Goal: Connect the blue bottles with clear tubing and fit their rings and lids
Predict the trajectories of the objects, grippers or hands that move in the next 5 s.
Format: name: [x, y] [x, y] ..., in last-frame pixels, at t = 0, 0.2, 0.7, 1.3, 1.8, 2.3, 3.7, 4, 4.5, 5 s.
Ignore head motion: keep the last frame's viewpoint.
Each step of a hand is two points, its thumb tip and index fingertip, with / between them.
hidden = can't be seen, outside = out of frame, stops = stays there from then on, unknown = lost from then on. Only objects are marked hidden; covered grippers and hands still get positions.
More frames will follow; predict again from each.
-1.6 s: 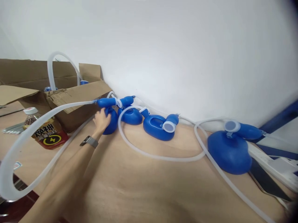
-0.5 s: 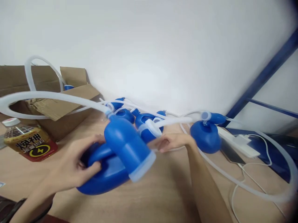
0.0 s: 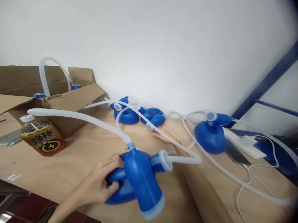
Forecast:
large blue bottle with handle: [125, 183] [125, 170] [144, 145] [155, 153] stops
blue funnel cup: [142, 180] [141, 154] [150, 135] [153, 141] [156, 144] [158, 146] hidden [168, 146] [170, 143] [173, 145]
clear tube with cap: [70, 115] [77, 111] [97, 92] [129, 89] [129, 89] [132, 88] [132, 87] [132, 88] [131, 91] [127, 92]
clear round lid: [154, 209] [145, 171] [149, 146] [155, 154] [158, 158] [162, 160] hidden hidden hidden hidden
left hand: [111, 180]/[123, 169] [120, 157]/[127, 149] [139, 136]/[152, 123] [148, 120]/[147, 122] [154, 123]/[148, 131] [155, 124]/[146, 128] [158, 154]/[156, 139] [158, 156]/[148, 141] [162, 154]/[149, 141] [154, 134]/[143, 133]

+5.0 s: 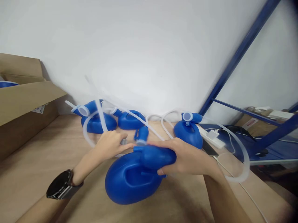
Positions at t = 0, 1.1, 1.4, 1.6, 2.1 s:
blue funnel cup: [157, 157] [141, 137] [140, 149] [144, 148] [109, 142]
clear tube with cap: [94, 93] [50, 120] stops
clear round lid: hidden [168, 131] [159, 140] [163, 138] [187, 127]
left hand: [135, 143]/[121, 144] [137, 150]/[131, 127] [146, 164]/[142, 132] [146, 161]/[146, 133] [107, 157]/[116, 127]
right hand: [158, 175]/[145, 142] [162, 127]/[153, 123] [153, 135]/[150, 132] [158, 136]/[152, 133] [188, 116]/[170, 122]

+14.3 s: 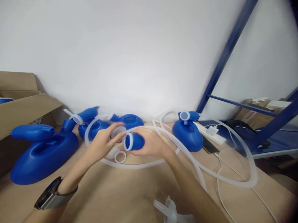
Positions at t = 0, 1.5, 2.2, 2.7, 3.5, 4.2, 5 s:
blue funnel cup: [136, 141] [140, 149] [144, 145] [125, 136] [117, 127] [119, 127] [129, 144]
clear round lid: [118, 133] hidden [131, 153] stops
white plastic ring: [129, 142] [133, 150] [126, 148] [122, 155] stops
clear tube with cap: [133, 167] [133, 167] [133, 167] [133, 167] [142, 168] stops
left hand: [122, 129]/[123, 126] [133, 157]/[128, 161] [129, 147]/[125, 150] [131, 137]/[126, 125] [113, 126]/[110, 119] [116, 128]/[113, 119] [129, 155]/[129, 142]
right hand: [130, 151]/[129, 135] [136, 159]/[125, 141] [141, 154]/[134, 137] [124, 148]/[126, 121] [138, 128]/[136, 141] [140, 124]/[143, 133] [149, 112]/[145, 120]

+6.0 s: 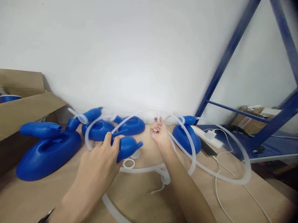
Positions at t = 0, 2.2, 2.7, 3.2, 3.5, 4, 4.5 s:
blue funnel cup: [125, 148] hidden hidden hidden [103, 115] [131, 116] [134, 113]
clear tube with cap: [144, 170] [135, 176] stops
right hand: [159, 116]/[156, 118] [160, 137]/[158, 129] [190, 127]/[192, 127] [156, 124]/[157, 119] [134, 119]/[136, 115] [135, 131]/[135, 116] unknown

